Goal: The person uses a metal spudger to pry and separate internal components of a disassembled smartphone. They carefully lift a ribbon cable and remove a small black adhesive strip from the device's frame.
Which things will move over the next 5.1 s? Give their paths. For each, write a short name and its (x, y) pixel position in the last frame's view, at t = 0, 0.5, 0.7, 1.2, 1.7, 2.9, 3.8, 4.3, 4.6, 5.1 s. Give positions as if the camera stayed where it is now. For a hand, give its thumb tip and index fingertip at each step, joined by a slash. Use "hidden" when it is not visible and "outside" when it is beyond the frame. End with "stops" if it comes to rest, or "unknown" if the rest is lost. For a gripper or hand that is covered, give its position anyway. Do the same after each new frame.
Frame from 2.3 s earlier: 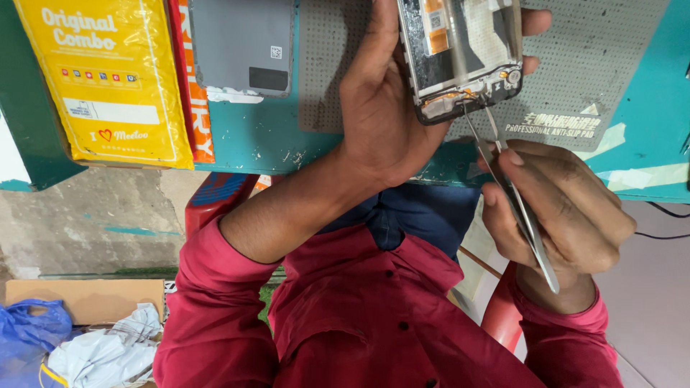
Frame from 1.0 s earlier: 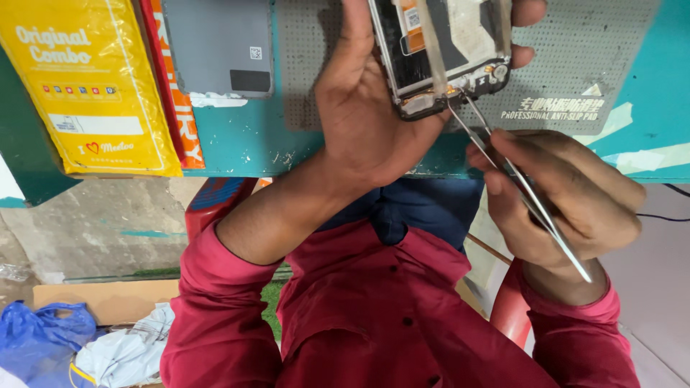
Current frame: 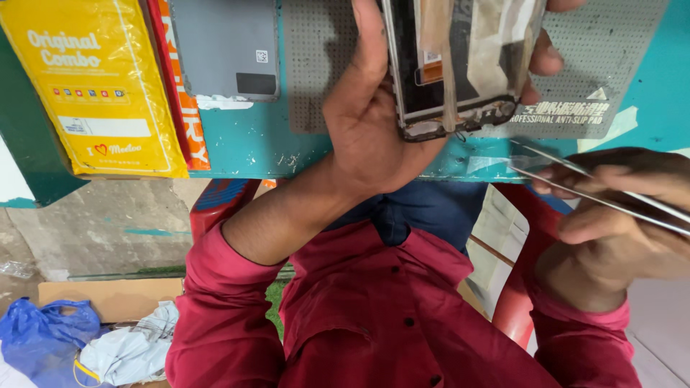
disassembled smartphone frame: (461, 43) (472, 42) (484, 43) (508, 51) (478, 51) (468, 56) outside outside (440, 26) (450, 43)
metal tweezers: (609, 194) (581, 221) (588, 216) (596, 192) (582, 202) (570, 200) (621, 129) (651, 88) stops
left hand: (348, 9)/outside (345, 49)/(521, 21) (345, 70)/(524, 26) (417, 145)/(456, 88) (340, 55)/(517, 31) (336, 70)/(512, 20) (306, 26)/outside (273, 30)/outside (334, 9)/outside (333, 6)/outside
right hand: (600, 199)/(589, 189) (526, 202)/(540, 174) (543, 198)/(547, 174) (577, 177)/(566, 161) (544, 193)/(542, 178) (519, 187)/(549, 162) (659, 99)/(649, 117) (649, 53)/(679, 59) (580, 39)/(609, 37) (588, 57)/(612, 50)

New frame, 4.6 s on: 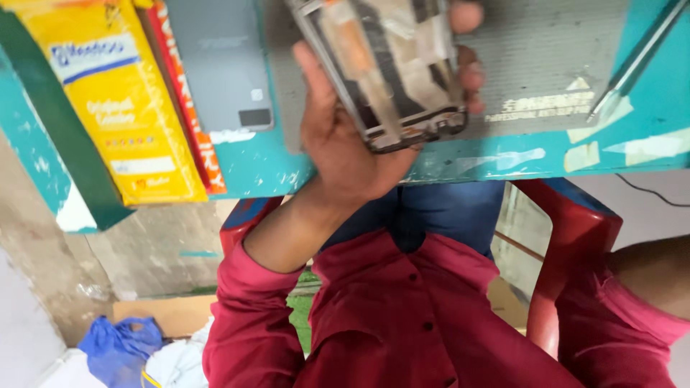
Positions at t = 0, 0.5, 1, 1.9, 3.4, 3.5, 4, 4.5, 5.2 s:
disassembled smartphone frame: (386, 48) (393, 63) (402, 63) (418, 70) (428, 71) (429, 71) (412, 77) (402, 77) (395, 77)
small metal scalpel blade (spudger): hidden hidden hidden (466, 142) (459, 142) (460, 143) (444, 142) (436, 143) (433, 146)
left hand: (291, 50)/(421, 6) (288, 48)/outside (301, 48)/outside (329, 46)/(445, 9) (339, 42)/(453, 12) (342, 44)/(459, 16) (328, 49)/(431, 24) (317, 55)/(415, 30) (307, 66)/(403, 46)
right hand: (538, 34)/(566, 29) (551, 50)/(574, 40) (538, 127)/(552, 113) (476, 169)/(479, 173) (471, 166)/(466, 163) (472, 165)/(472, 162) (463, 171)/(460, 159) (439, 174)/(448, 160) (435, 178)/(451, 168)

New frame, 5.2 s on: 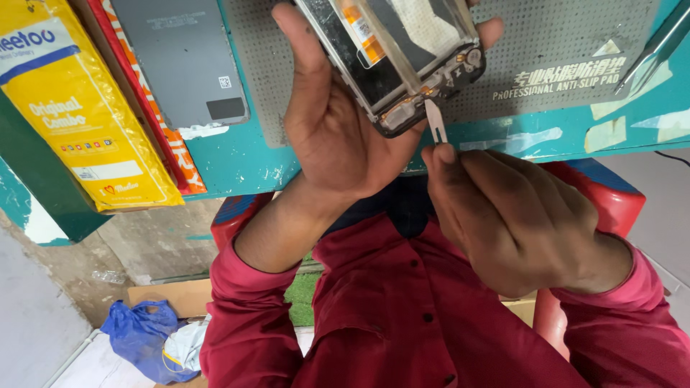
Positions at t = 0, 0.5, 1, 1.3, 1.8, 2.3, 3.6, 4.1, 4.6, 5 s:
disassembled smartphone frame: (390, 38) (390, 38) (380, 34) (379, 32) outside outside outside outside (400, 2) outside
small metal scalpel blade (spudger): (436, 122) (441, 121) (442, 115) (456, 127) (515, 58) outside stops
left hand: (284, 29)/outside (283, 23)/outside (285, 46)/outside (279, 42)/outside (304, 24)/outside (402, 89)/outside (460, 98)/outside (464, 100)/outside (463, 104)/outside (439, 67)/outside
right hand: (437, 160)/(455, 150) (432, 149)/(454, 144) (438, 146)/(458, 142) (461, 171)/(480, 158) (593, 29)/(626, 6) (448, 116)/(502, 49) (500, 71)/(509, 59) (500, 65)/(507, 67) (473, 76)/(519, 80) (628, 47)/(664, 12)

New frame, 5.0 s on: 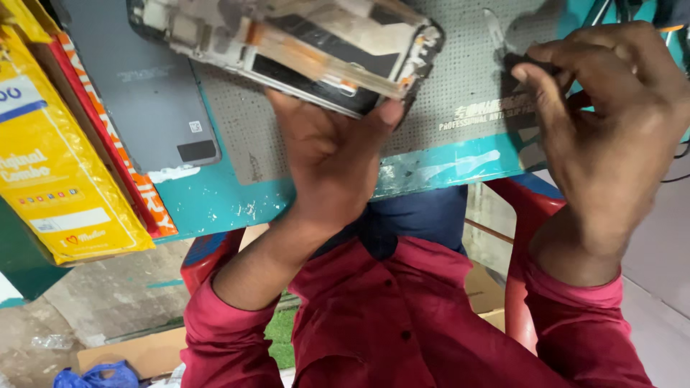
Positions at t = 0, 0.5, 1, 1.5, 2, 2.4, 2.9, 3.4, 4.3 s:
disassembled smartphone frame: (291, 43) (294, 2) outside outside outside outside outside outside outside
small metal scalpel blade (spudger): (496, 32) (492, 31) (476, 32) outside (483, 9) (491, 11) (491, 7) (460, 59) (434, 79)
left hand: (392, 112)/(318, 61) (388, 108)/(296, 10) (384, 94)/outside (387, 78)/outside (391, 90)/outside (398, 96)/outside (397, 93)/outside (377, 84)/outside (386, 74)/(306, 7)
right hand: (529, 91)/(546, 67) (512, 62)/(523, 54) (501, 62)/(514, 43) (521, 26)/(543, 5) (512, 46)/(531, 29) (517, 46)/(535, 38) (515, 50)/(536, 34) (501, 99)/(501, 67) (444, 100)/(452, 95)

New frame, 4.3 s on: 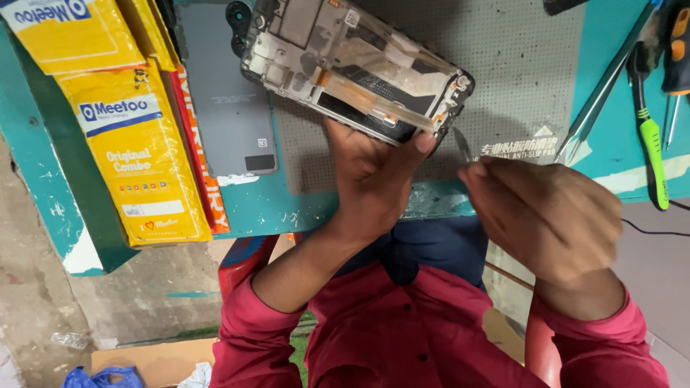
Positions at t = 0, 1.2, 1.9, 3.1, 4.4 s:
small metal scalpel blade (spudger): (464, 148) (451, 134) (450, 132) (452, 130) (445, 127)
left hand: (426, 144)/(370, 91) (431, 144)/(386, 104) (427, 146)/(384, 103) (428, 142)/(383, 100) (426, 135)/(384, 92)
right hand: (472, 172)/(477, 171) (453, 154)/(455, 155) (452, 158)/(455, 152) (450, 153)/(452, 150) (449, 153)/(446, 144)

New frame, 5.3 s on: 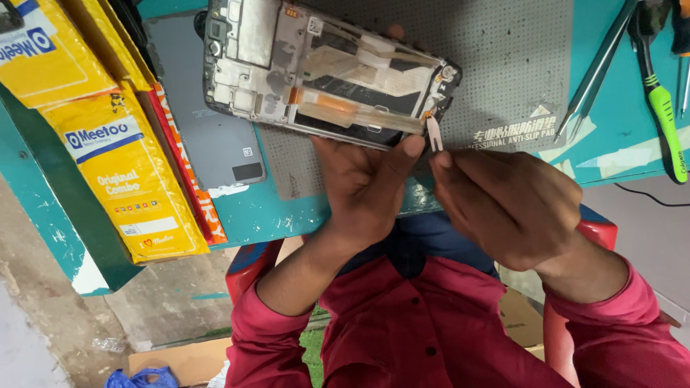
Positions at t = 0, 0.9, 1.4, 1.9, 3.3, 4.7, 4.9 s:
disassembled smartphone frame: (330, 73) (331, 72) (328, 71) (333, 73) (360, 88) (375, 82) (376, 81)
small metal scalpel blade (spudger): (434, 136) (440, 126) (438, 125) hidden (529, 61) stops
left hand: (413, 145)/(375, 109) (412, 144)/(360, 102) (409, 142)/(357, 103) (411, 147)/(358, 101) (426, 164)/(380, 108) (421, 157)/(371, 100) (421, 157)/(372, 101)
right hand: (443, 153)/(449, 160) (445, 144)/(451, 144) (449, 138)/(448, 144) (547, 71)/(553, 74) (445, 134)/(447, 135) (431, 150)/(452, 155) (432, 155)/(452, 155)

